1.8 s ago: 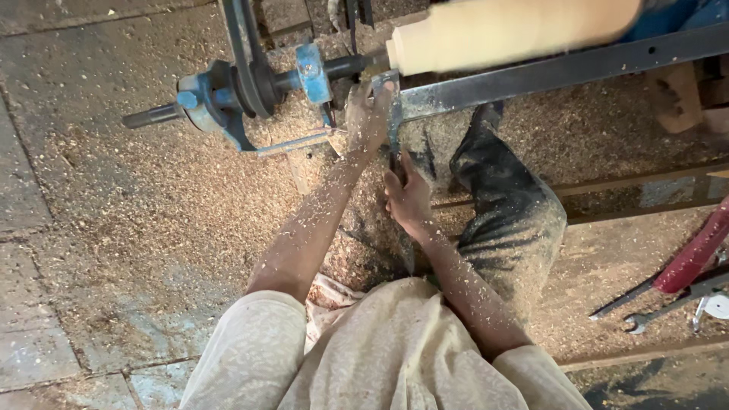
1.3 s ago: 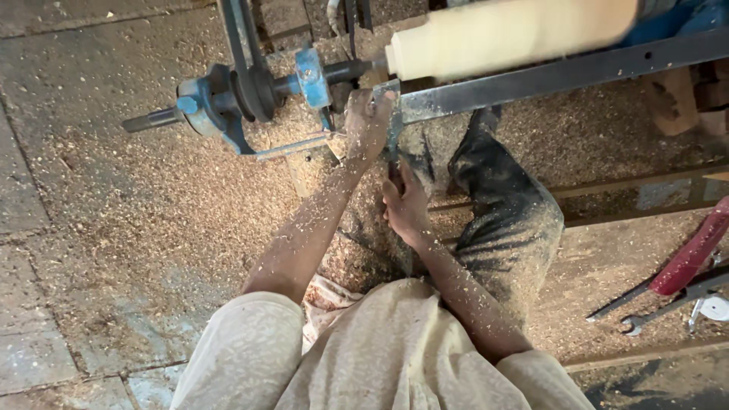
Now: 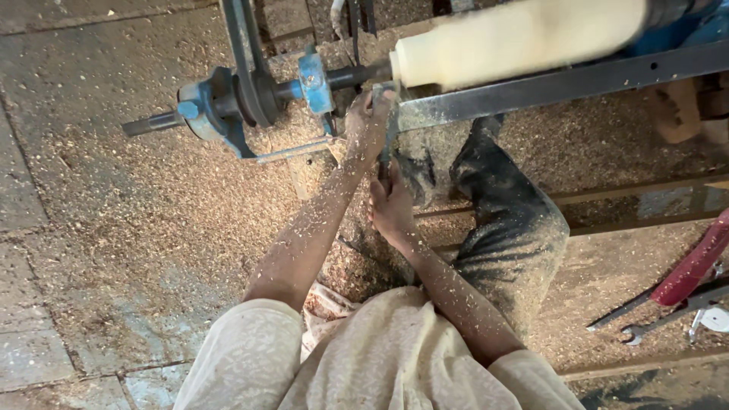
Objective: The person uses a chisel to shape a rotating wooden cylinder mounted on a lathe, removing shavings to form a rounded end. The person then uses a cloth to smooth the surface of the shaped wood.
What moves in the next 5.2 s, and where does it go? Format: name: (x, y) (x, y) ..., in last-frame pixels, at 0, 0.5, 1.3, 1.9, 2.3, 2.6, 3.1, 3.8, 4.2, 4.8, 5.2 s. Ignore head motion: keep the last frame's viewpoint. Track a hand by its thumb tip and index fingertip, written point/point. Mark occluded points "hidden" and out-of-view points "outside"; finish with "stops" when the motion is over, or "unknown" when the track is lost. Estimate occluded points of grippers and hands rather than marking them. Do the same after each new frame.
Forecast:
wide flat chisel with wooden handle: (387, 148) (393, 153) (393, 150) (394, 148) (390, 150) (387, 149) (520, 197) (597, 300) stops
narrow dark steel chisel: hidden hidden hidden hidden hidden hidden hidden (548, 263) (438, 178) (421, 166) (428, 158)
left hand: (387, 94)/(386, 90) (390, 99)/(379, 90) (397, 95)/(382, 90) (396, 92)/(384, 85) (392, 91)/(377, 86) (394, 90)/(383, 85) (406, 119)/(361, 73) (386, 171)/(376, 152) (378, 158)/(397, 135) (414, 133)/(426, 116) (410, 126)/(424, 105)
right hand: (372, 182)/(378, 163) (385, 186)/(401, 156) (386, 183)/(393, 164) (385, 182)/(395, 159) (379, 181)/(400, 152) (377, 179)/(382, 172) (501, 238)/(517, 224) (537, 291)/(533, 296) (443, 226)/(436, 225) (419, 199)/(428, 172) (431, 193)/(439, 166)

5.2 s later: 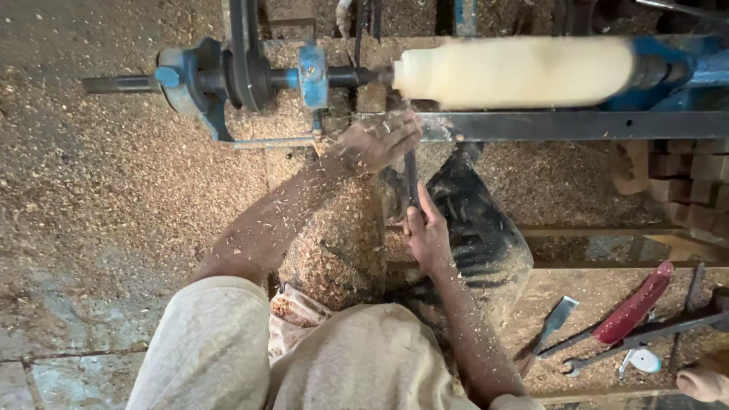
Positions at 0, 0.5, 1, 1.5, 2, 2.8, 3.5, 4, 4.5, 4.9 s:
narrow dark steel chisel: (411, 173) (414, 171) (416, 166) (415, 166) (476, 207) (420, 177) (415, 172) (423, 170) (415, 167) (413, 168)
left hand: (397, 138)/(415, 120) (407, 149)/(420, 125) (406, 140)/(418, 125) (402, 142)/(417, 118) (448, 203)/(445, 198) (408, 135)/(433, 125) (397, 131)/(425, 120) (398, 137)/(431, 121) (394, 134)/(426, 118) (418, 121)/(431, 91)
right hand: (409, 208)/(421, 182) (417, 207)/(425, 179) (420, 205)/(427, 177) (421, 199)/(425, 170) (455, 231)/(463, 205) (421, 212)/(425, 186) (410, 203)/(421, 176) (429, 201)/(432, 172) (416, 199)/(423, 175) (412, 194)/(419, 169)

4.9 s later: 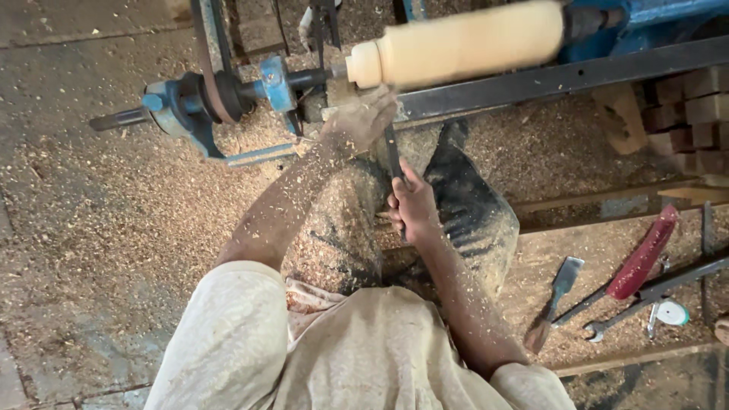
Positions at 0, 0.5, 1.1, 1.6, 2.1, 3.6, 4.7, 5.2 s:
wide flat chisel with wooden handle: (556, 300) (556, 300) (556, 300) (556, 300) (556, 300) (556, 300) (408, 152) (416, 142)
narrow dark steel chisel: (393, 157) (409, 151) (401, 156) (395, 160) (393, 156) (543, 266) (504, 224) (504, 224)
left hand: (391, 114)/(398, 85) (376, 126)/(397, 105) (378, 118)/(397, 102) (384, 107)/(391, 90) (378, 117)/(391, 94) (317, 165)/(322, 142) (357, 155)/(382, 139) (380, 131)/(388, 123)
right hand: (394, 180)/(399, 157) (423, 175)/(421, 151) (397, 181)/(402, 161) (392, 177)/(396, 156) (392, 177)/(399, 154) (511, 290)/(520, 274) (419, 188)/(419, 170) (433, 172)/(433, 149)

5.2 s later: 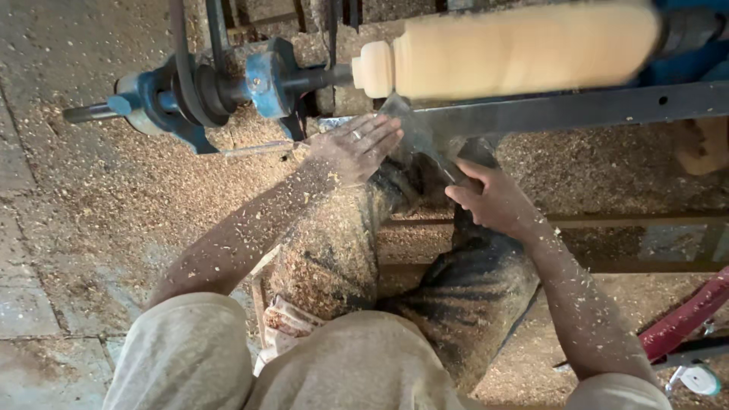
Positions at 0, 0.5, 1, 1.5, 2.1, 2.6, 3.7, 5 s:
wide flat chisel with wooden handle: (433, 155) (424, 157) (403, 168) (381, 170) (404, 166) (427, 154) (416, 156) (382, 183)
left hand: (394, 135)/(403, 130) (387, 144)/(394, 128) (384, 137)/(389, 116) (381, 129)/(385, 109) (382, 141)/(389, 114) (377, 157)/(392, 126) (385, 152)/(390, 119) (386, 135)/(386, 93)
right hand: (449, 191)/(454, 160) (429, 217)/(448, 174) (390, 220)/(422, 184) (354, 212)/(384, 185) (394, 218)/(422, 179) (448, 208)/(452, 160) (426, 215)/(434, 163) (369, 218)/(382, 183)

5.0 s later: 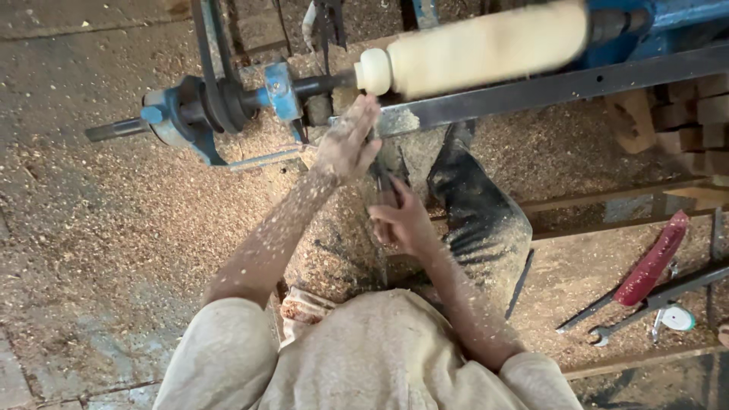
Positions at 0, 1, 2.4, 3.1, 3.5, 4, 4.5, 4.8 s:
wide flat chisel with wooden handle: (383, 177) (396, 161) (366, 158) (341, 137) (340, 139) (358, 163) (366, 171) (377, 172)
left hand: (381, 135)/(377, 98) (376, 110)/(363, 112) (379, 117)/(373, 109) (379, 108)/(372, 98) (376, 111)/(371, 101) (378, 111)/(374, 102) (373, 110)/(370, 102) (373, 116)/(373, 110)
right hand: (375, 209)/(379, 181) (392, 192)/(400, 172) (319, 185)/(321, 182) (301, 138)/(295, 147) (313, 143)/(302, 151) (320, 183)/(325, 183) (340, 199)/(351, 195) (354, 204)/(365, 197)

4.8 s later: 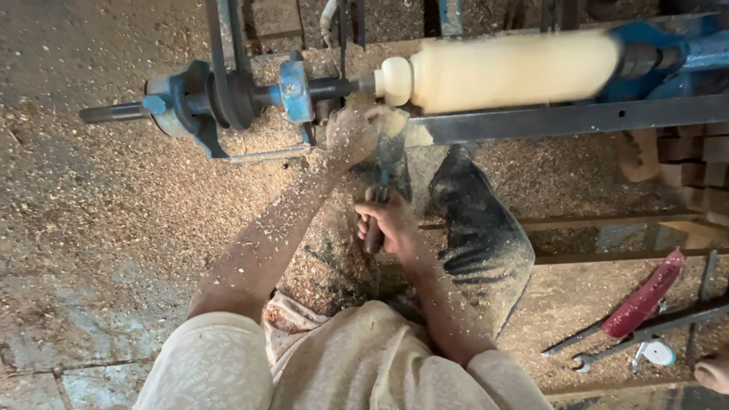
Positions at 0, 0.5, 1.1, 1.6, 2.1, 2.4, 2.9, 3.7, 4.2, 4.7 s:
wide flat chisel with wooden handle: (383, 180) (403, 178) (402, 177) (379, 174) (370, 170) (542, 254) (542, 338) stops
long flat steel turning tool: (579, 336) (579, 336) (579, 336) (579, 336) (579, 336) (579, 336) (579, 336) (580, 346) (600, 387) hidden
left hand: (383, 120)/(384, 113) (382, 125)/(378, 116) (386, 123)/(379, 116) (379, 113)/(379, 108) (356, 109)/(363, 104) (363, 86)/(360, 44) (368, 151)/(351, 94) (327, 186)/(321, 160) (387, 199)/(386, 175) (360, 173)/(355, 155)
right hand: (355, 210)/(368, 203) (381, 214)/(391, 206) (379, 215)/(387, 207) (345, 207)/(355, 202) (346, 194)/(349, 187) (516, 269)/(526, 275) (471, 309)/(484, 311) (547, 339)/(543, 336) (540, 378)/(534, 363) (461, 276)/(457, 272)

